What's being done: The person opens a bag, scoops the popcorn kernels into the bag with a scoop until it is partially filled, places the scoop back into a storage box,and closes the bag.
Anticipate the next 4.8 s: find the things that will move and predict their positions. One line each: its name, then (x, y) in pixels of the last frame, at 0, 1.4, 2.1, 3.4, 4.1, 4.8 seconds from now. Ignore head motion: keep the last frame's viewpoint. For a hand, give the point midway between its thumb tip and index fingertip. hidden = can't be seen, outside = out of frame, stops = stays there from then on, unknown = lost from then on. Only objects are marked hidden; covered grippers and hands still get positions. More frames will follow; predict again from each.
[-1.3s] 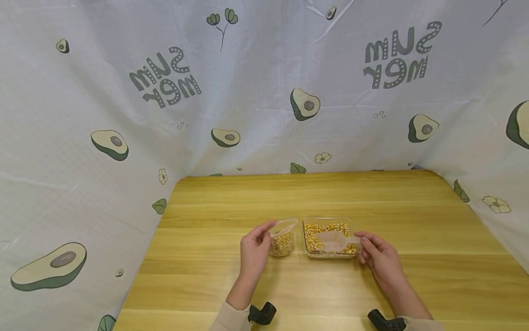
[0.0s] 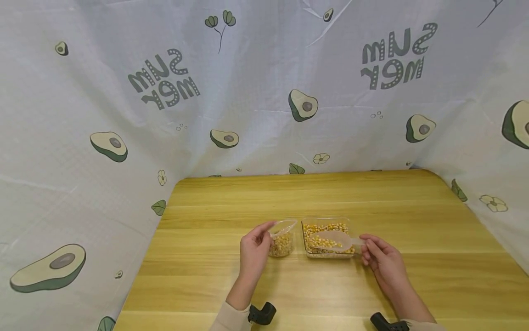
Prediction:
translucent plastic scoop: (339, 241) (324, 219) (307, 218) (301, 217) (305, 217) (309, 218)
right hand: (374, 240) (363, 216) (345, 212) (336, 205) (341, 207) (348, 211)

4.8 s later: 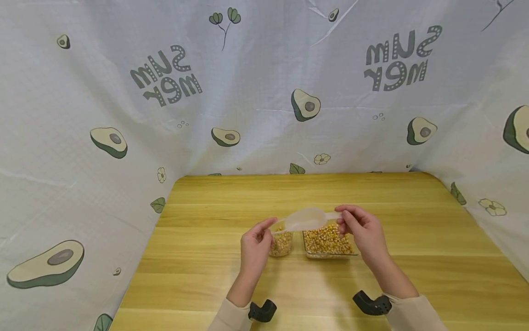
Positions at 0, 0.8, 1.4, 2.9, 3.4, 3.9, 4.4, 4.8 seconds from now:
translucent plastic scoop: (310, 219) (336, 223) (344, 231) (334, 235) (336, 233) (336, 230) (333, 224) (319, 219)
right hand: (349, 212) (378, 221) (383, 229) (366, 232) (369, 232) (373, 230) (371, 223) (357, 214)

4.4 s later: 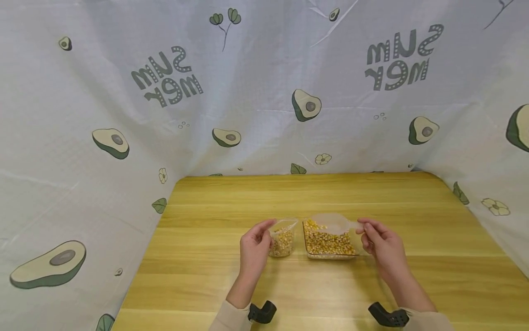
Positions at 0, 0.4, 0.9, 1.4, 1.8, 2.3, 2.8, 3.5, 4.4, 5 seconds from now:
translucent plastic scoop: (335, 224) (319, 219) (307, 216) (302, 217) (302, 216) (304, 217) (309, 217) (334, 220) (337, 237) (336, 237)
right hand: (373, 224) (359, 214) (346, 209) (340, 207) (340, 205) (343, 207) (349, 208) (375, 216) (371, 231) (372, 233)

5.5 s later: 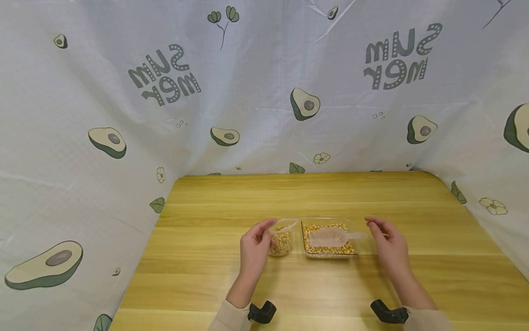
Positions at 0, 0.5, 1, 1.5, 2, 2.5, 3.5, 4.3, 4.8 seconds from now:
right hand: (380, 222) (342, 215) (304, 221) (302, 221) (302, 220) (304, 221) (295, 223) (286, 227) (289, 227)

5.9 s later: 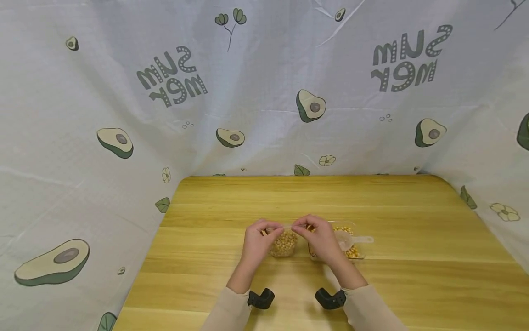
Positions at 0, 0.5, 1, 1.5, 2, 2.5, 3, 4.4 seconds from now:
left hand: (294, 230) (293, 230) (293, 229) (292, 229) (291, 229) (292, 229) (288, 229) (279, 228)

